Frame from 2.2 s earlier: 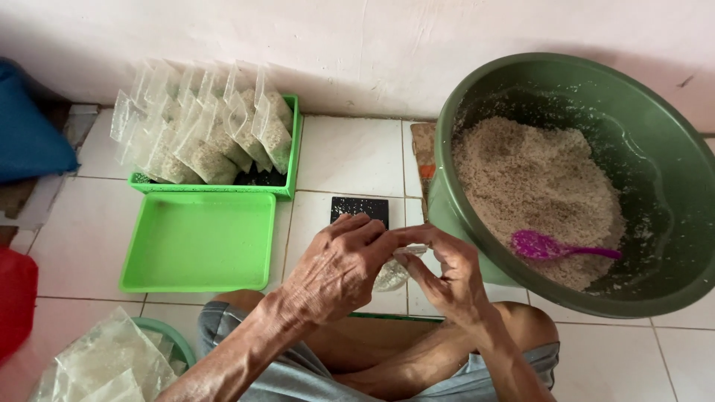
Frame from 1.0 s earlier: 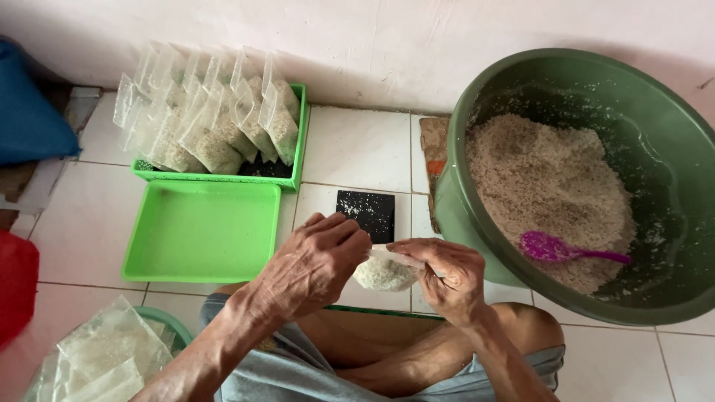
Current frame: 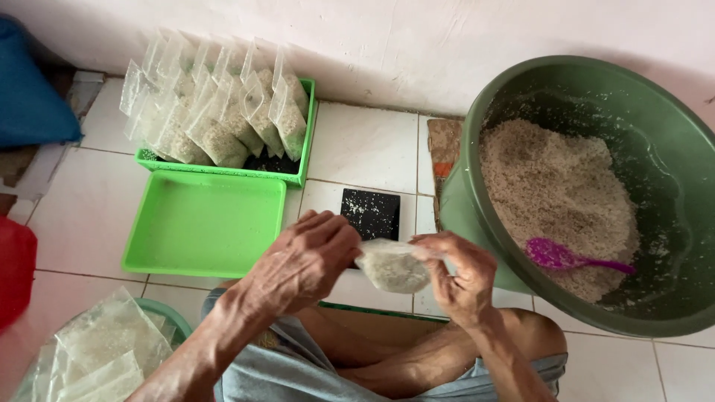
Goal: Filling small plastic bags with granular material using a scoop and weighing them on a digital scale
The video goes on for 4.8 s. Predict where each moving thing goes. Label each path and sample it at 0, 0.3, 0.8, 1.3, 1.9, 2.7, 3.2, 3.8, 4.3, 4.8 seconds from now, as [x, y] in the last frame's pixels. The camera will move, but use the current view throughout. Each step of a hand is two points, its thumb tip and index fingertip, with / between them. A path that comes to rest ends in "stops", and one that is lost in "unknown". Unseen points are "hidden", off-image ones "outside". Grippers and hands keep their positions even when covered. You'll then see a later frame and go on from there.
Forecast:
filled clear plastic bag of granules: [393, 266] [399, 266] [388, 282] [349, 279] [266, 227] [233, 124] [242, 122] [255, 122] [259, 131] [257, 129]
left hand: [361, 244]/[349, 254] [360, 249]/[349, 256] [375, 263]/[359, 269] [320, 270]/[307, 266] [231, 251]/[214, 225] [219, 131]/[215, 133] [206, 115]/[211, 123] [233, 138]/[231, 127] [230, 142]/[235, 127] [236, 138]/[230, 145]
right hand: [420, 249]/[414, 249] [431, 252]/[426, 249] [402, 271]/[396, 259] [362, 269]/[357, 256] [287, 212]/[278, 205] [263, 152]/[254, 144] [252, 157]/[263, 148] [252, 154]/[263, 146] [262, 160]/[273, 154] [260, 148]/[264, 136]

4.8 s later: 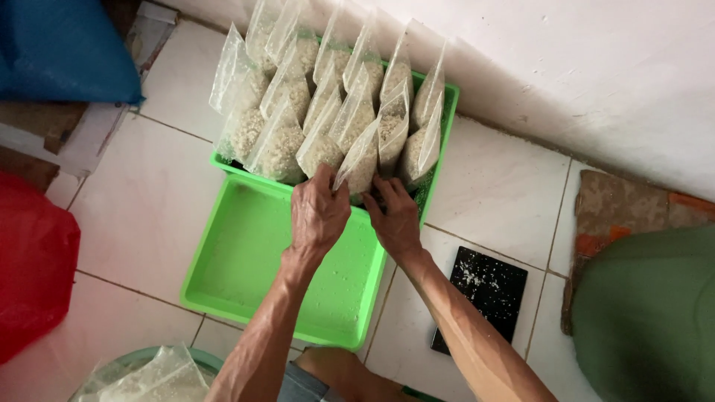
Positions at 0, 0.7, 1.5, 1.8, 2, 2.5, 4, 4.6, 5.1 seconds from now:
left hand: [341, 184]/[332, 192] [305, 338]/[296, 328] outside outside outside outside outside/[615, 393] outside outside
right hand: [362, 194]/[369, 179] [355, 216]/[363, 197] [402, 332]/[401, 314] [407, 336]/[405, 317] [409, 337]/[406, 318] [392, 354]/[389, 332] outside outside outside

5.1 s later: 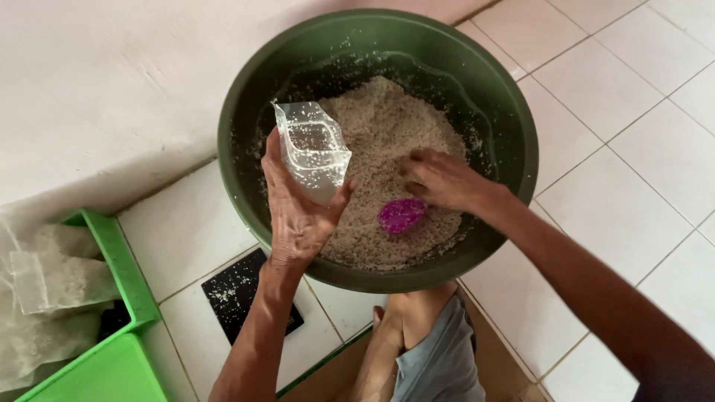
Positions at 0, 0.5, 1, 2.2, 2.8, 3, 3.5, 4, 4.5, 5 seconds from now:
clear zip plastic bag: [313, 148] [296, 157] [298, 157] [304, 158] [347, 168] [345, 170] [349, 169] [344, 166] [339, 169] [335, 164]
purple plastic scoop: [403, 214] [407, 215] [386, 210] [371, 209] [407, 113] [391, 128] [372, 142] [343, 154] [368, 117] [452, 123]
left hand: [364, 177]/[276, 123] [356, 182]/[275, 137] [348, 181]/[272, 139] [343, 182]/[267, 135] [357, 206]/[312, 146] [357, 207]/[315, 146] [355, 206]/[314, 147] [359, 198]/[312, 144] [353, 199]/[311, 147] [352, 196]/[306, 144]
right hand: [410, 185]/[407, 166] [432, 190]/[442, 187] [434, 202]/[419, 189] [401, 201]/[405, 208] [461, 102]/[467, 103] [445, 109]/[447, 109] [410, 127]/[411, 124] [392, 135]/[373, 130] [425, 94]/[434, 98] [482, 117]/[489, 120]

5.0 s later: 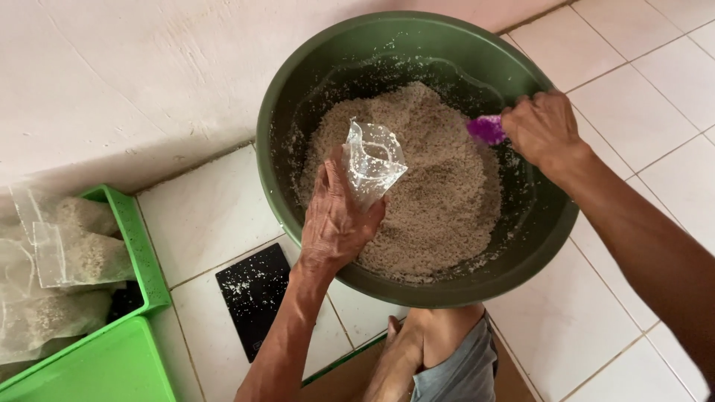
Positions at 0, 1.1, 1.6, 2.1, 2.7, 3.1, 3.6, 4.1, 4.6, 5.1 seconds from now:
purple plastic scoop: [487, 130] [446, 161] [434, 112] [384, 165] [383, 156] [441, 113] [450, 182] [448, 170] [446, 155] [399, 147]
left hand: [385, 198]/[345, 140] [383, 200]/[343, 139] [383, 206]/[351, 145] [384, 206]/[356, 148] [381, 199]/[355, 150] [377, 201]/[346, 146] [381, 199]/[343, 140] [380, 200]/[339, 145] [378, 201]/[342, 147] [377, 202]/[344, 149]
right hand: [519, 125]/[526, 129] [486, 157]/[483, 160] [499, 96]/[495, 97] [419, 140]/[422, 141] [440, 138]/[414, 129] [499, 100]/[505, 93] [477, 182]/[483, 170] [437, 188]/[444, 189] [489, 143]/[491, 143] [442, 117]/[452, 122]

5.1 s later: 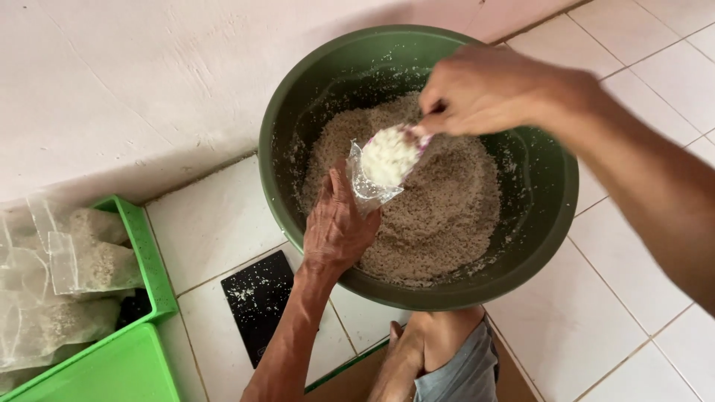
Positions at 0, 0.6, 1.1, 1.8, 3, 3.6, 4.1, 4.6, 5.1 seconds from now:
clear zip plastic bag: [372, 181] [362, 178] [361, 175] [362, 171] [358, 180] [362, 174] stops
purple plastic scoop: [393, 154] [365, 159] [433, 145] hidden [360, 176] [431, 167] [431, 169] [430, 172] [430, 175]
left hand: [375, 207]/[342, 157] [373, 203]/[339, 157] [373, 208]/[334, 156] [373, 206]/[326, 161] [369, 202]/[340, 157] [372, 203]/[330, 159] stops
right hand: [433, 125]/[443, 129] [406, 149]/[398, 152] [484, 141]/[485, 149] [405, 201]/[415, 205] [384, 147]/[403, 160] [463, 168]/[465, 173] [408, 195]/[415, 203] [403, 188]/[412, 190] [399, 195]/[387, 158]

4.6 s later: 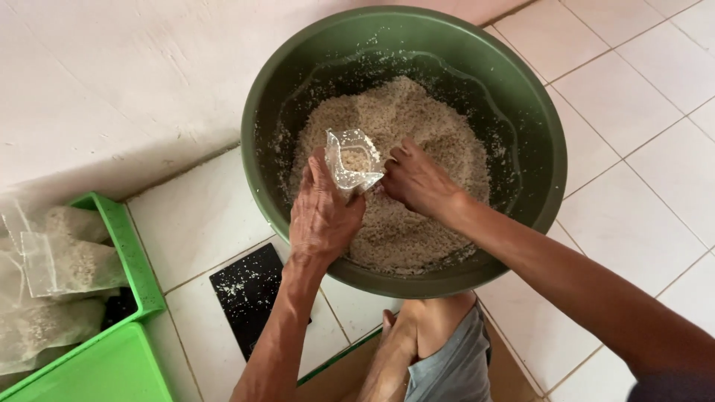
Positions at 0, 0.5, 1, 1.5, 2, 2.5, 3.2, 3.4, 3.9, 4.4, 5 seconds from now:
clear zip plastic bag: [354, 162] [355, 162] [366, 177] [408, 190] [412, 192] [408, 192] [409, 202] [409, 199] [408, 195] [408, 197] [404, 169]
left hand: [363, 191]/[315, 148] [365, 190]/[321, 147] [391, 198]/[333, 133] [357, 176]/[363, 173] [369, 188]/[365, 164] [398, 199]/[371, 162] [368, 156]/[379, 144] [384, 154]/[382, 138] [337, 163]/[355, 165] [369, 144]/[375, 146] [347, 143]/[319, 137]
right hand: [393, 177]/[402, 178] [389, 184]/[376, 145] [388, 179]/[390, 182] [432, 181]/[437, 191] [432, 183]/[441, 190] [432, 184]/[437, 191] [453, 180]/[433, 186] [445, 181]/[429, 186] [452, 180]/[433, 185] [447, 178]/[422, 180] [443, 152]/[431, 154]

